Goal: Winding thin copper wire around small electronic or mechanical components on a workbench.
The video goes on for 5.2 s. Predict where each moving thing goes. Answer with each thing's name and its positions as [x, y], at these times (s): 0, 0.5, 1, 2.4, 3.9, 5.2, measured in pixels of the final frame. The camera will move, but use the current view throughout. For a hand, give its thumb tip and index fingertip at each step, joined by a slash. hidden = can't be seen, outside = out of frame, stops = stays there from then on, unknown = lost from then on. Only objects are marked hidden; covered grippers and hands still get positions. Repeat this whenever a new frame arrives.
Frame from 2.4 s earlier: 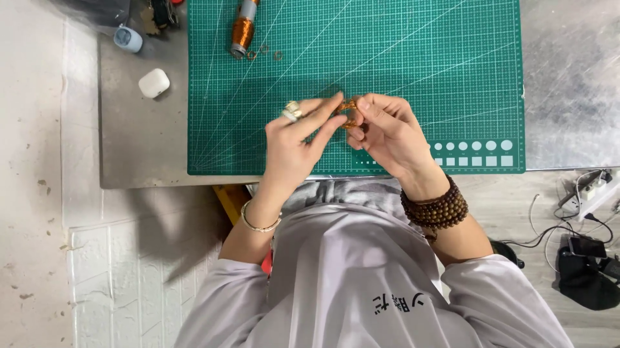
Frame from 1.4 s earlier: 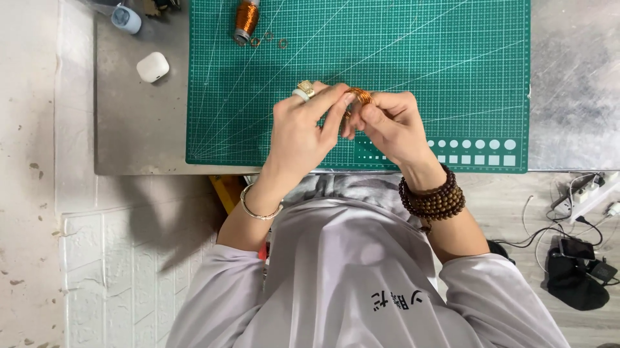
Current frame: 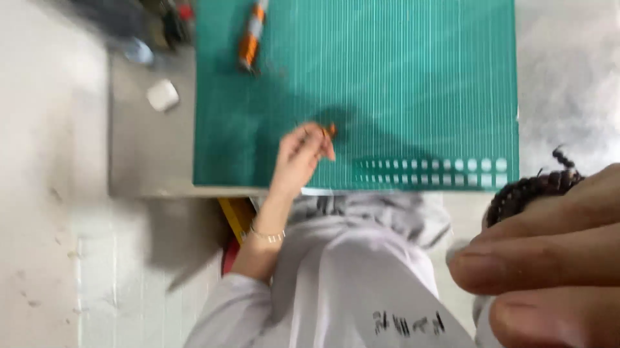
small copper wire coil: [328, 131] [325, 137] [323, 137] [342, 130] [334, 128] [335, 128]
left hand: [318, 133]/[323, 144] [318, 140]/[323, 139] [314, 141]/[322, 139] [332, 131]/[337, 122] [325, 122]/[335, 104] [329, 116]/[346, 108]

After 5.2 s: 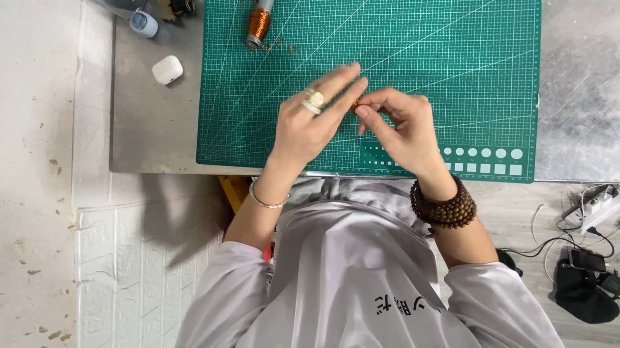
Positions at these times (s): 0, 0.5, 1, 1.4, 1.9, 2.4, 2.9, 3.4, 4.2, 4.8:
small copper wire coil: [355, 104] [341, 83] [337, 93] [334, 93] [331, 113] [331, 116] [331, 118] [333, 121] [340, 121] [341, 119]
left hand: [349, 92]/[369, 83] [336, 74]/[338, 61] [333, 79]/[343, 68] [330, 78]/[342, 66] [345, 97]/[354, 100] [340, 101]/[348, 102] [340, 104]/[350, 104] [338, 111]/[352, 105] [341, 112]/[354, 97] [352, 115]/[355, 101]
right hand: [359, 108]/[353, 110] [362, 112]/[356, 112] [354, 131]/[342, 138] [350, 128]/[340, 132] [361, 115]/[359, 123] [362, 114]/[363, 129] [359, 111]/[360, 127] [360, 112]/[360, 125] [352, 102]/[349, 115] [360, 100]/[357, 104]

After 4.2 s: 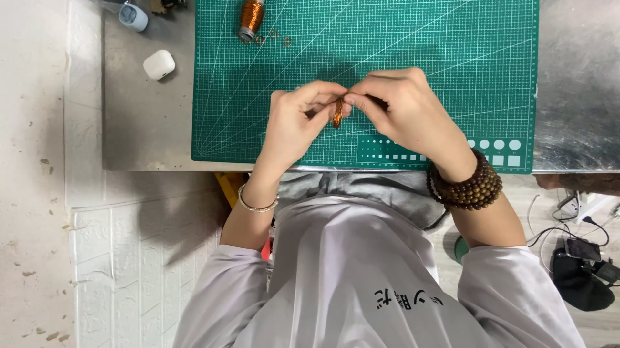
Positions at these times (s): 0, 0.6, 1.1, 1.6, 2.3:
small copper wire coil: [337, 113] [337, 111] [352, 101] [336, 96] [330, 100]
left hand: [338, 104]/[351, 88] [349, 107]/[352, 92] [344, 94]/[350, 84] [341, 84]/[345, 72] [332, 84]/[334, 76]
right hand: [349, 93]/[346, 106] [357, 91]/[354, 96] [354, 86]/[349, 89] [366, 79]/[356, 79] [337, 131]/[328, 135]

